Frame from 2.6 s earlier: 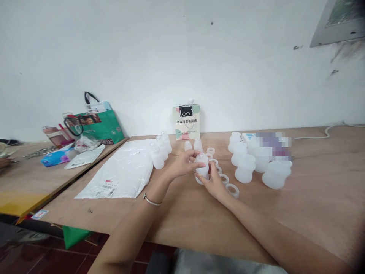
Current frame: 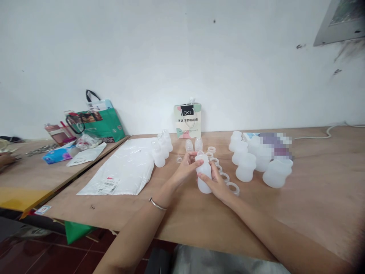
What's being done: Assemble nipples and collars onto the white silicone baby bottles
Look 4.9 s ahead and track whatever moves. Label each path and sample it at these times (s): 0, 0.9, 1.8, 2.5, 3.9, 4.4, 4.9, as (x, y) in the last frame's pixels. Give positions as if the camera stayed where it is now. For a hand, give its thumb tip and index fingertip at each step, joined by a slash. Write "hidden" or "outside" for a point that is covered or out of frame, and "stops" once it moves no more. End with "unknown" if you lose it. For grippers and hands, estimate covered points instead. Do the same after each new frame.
white silicone baby bottle with collar: (204, 174) (207, 172) (205, 179) (203, 185) (202, 171) stops
clear dome bottle cap: (189, 144) (189, 144) (189, 144) (189, 144) (188, 141) (185, 134) (201, 156)
left hand: (203, 160)/(201, 155) (197, 155)/(197, 152) (200, 158)/(210, 160) (201, 164)/(212, 168) (190, 143)/(187, 136) (188, 134)/(185, 130) (212, 154)/(210, 157)
right hand: (199, 173)/(202, 164) (203, 170)/(203, 163) (203, 170)/(196, 173) (202, 175)/(194, 181) (195, 177)/(200, 161) stops

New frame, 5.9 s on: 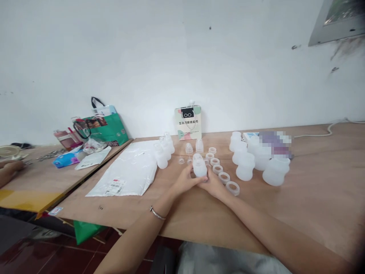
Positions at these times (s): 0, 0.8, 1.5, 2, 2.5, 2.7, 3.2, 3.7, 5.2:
white silicone baby bottle with collar: (200, 168) (158, 161) stops
white screw collar ring: (224, 177) (224, 177) (224, 177) (221, 175) (208, 171) (210, 171) (204, 166) (202, 169) (201, 170)
clear silicone nipple: hidden hidden (198, 167) (198, 167) (202, 161) (208, 167) (205, 165) (202, 169) (201, 169)
clear dome bottle cap: (197, 159) (155, 153) stops
left hand: (207, 179)/(203, 165) (163, 166)/(156, 165) (197, 165)/(197, 161) (199, 169)/(199, 164) (202, 163)/(201, 159) (208, 172)/(208, 170) (207, 173)/(207, 168) (208, 177)/(206, 162) (205, 177)/(206, 165)
right hand: (196, 181)/(198, 167) (194, 184)/(199, 173) (218, 166)/(219, 165) (218, 173)/(217, 168) (209, 161)/(207, 163) (209, 161)/(207, 163) (208, 164)/(205, 163) (204, 174)/(204, 167) (205, 168)/(202, 163)

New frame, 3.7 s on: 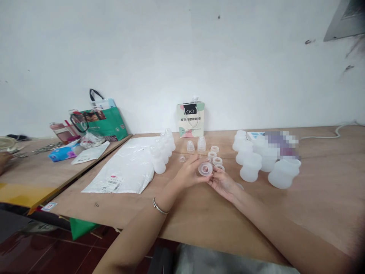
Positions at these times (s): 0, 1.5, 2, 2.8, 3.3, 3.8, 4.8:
white silicone baby bottle: (284, 173) (284, 173) (284, 173) (205, 167) stops
white screw collar ring: (205, 169) (204, 169) (200, 163) (186, 154) (205, 156) stops
clear silicone nipple: (205, 168) (204, 168) (200, 162) (186, 152) (204, 152) stops
left hand: (211, 177)/(209, 161) (207, 177)/(210, 165) (205, 168)/(203, 160) (191, 155)/(187, 151) (206, 160)/(204, 148) (208, 163)/(205, 153) (206, 164)/(203, 149)
right hand: (207, 173)/(206, 167) (209, 168)/(206, 162) (284, 171)/(320, 162) (201, 170)/(207, 162) (201, 172)/(204, 164) stops

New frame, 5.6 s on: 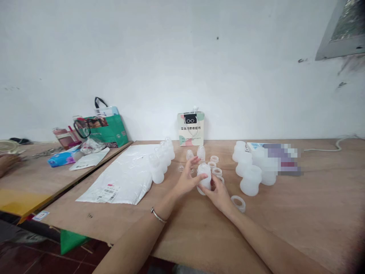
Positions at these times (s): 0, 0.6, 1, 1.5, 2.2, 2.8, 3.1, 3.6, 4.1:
white silicone baby bottle: (204, 180) (204, 181) (204, 181) (202, 187) (202, 181) (203, 181) (203, 181) (204, 180) (183, 175)
white screw collar ring: (204, 170) (204, 172) (204, 172) (203, 174) (202, 172) (202, 172) (203, 172) (203, 171) (181, 166)
clear dome bottle cap: (190, 154) (190, 154) (190, 154) (190, 154) (189, 154) (191, 144) (203, 164) (203, 165) (179, 161)
left hand: (204, 174)/(199, 158) (196, 168)/(194, 157) (202, 172)/(199, 163) (204, 175)/(207, 172) (189, 152)/(189, 148) (196, 144)/(193, 139) (207, 170)/(205, 159) (206, 172)/(204, 160) (187, 175)/(177, 154)
right hand: (200, 184)/(202, 175) (201, 185)/(203, 175) (201, 185)/(203, 175) (200, 189)/(199, 184) (199, 186)/(202, 175) (200, 186)/(202, 174) (200, 186)/(202, 175) (199, 186)/(201, 176) (197, 192)/(205, 174)

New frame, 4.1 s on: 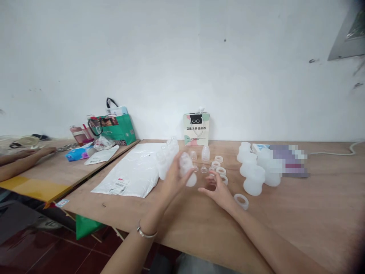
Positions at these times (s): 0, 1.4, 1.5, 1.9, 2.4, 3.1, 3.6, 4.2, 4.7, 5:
white silicone baby bottle: (188, 171) (159, 176) stops
white screw collar ring: (186, 163) (157, 166) stops
white screw collar ring: (223, 180) (222, 179) (221, 180) (212, 172) (210, 174) (209, 172) (209, 172) (207, 178) (210, 181) (207, 177)
clear silicone nipple: hidden hidden hidden (184, 164) (204, 166) (208, 172) (207, 173) (206, 177) (208, 180) (205, 176)
clear dome bottle cap: (185, 158) (156, 162) stops
left hand: (192, 171)/(183, 152) (187, 168)/(189, 159) (185, 168)/(188, 163) (184, 166)/(189, 160) (205, 165)/(206, 163) (208, 183)/(210, 176) (208, 181)/(211, 174) (212, 187)/(210, 173) (217, 189)/(210, 178) (214, 184)/(207, 174)
right hand: (201, 188)/(208, 171) (221, 180)/(221, 180) (221, 182)/(221, 183) (216, 171)/(215, 171) (214, 174)/(210, 172) (213, 171)/(209, 170) (211, 176)/(212, 171) (207, 183)/(207, 175) stops

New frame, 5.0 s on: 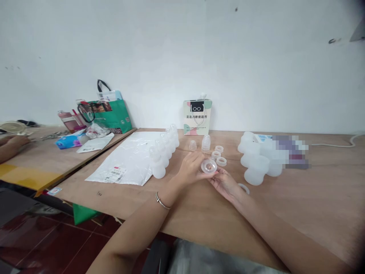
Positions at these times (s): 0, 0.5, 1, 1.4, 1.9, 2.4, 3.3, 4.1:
white screw collar ring: (209, 167) (204, 157) (210, 162) (206, 163) (208, 170) (209, 164) (212, 169) (205, 160)
clear silicone nipple: (209, 166) (204, 157) (209, 162) (206, 162) (208, 169) (209, 163) (212, 168) (205, 159)
left hand: (217, 174)/(209, 163) (208, 163)/(206, 148) (213, 172)/(215, 157) (210, 166)/(209, 160) (211, 164)/(208, 162) (217, 173)/(213, 160) (219, 176)/(215, 163) (209, 164)/(208, 158)
right hand: (208, 172)/(210, 167) (211, 166)/(210, 167) (214, 165)/(214, 164) (211, 167)/(215, 153) (209, 172)/(209, 165) (213, 170)/(213, 162) (215, 169)/(221, 166) (255, 163)/(274, 158)

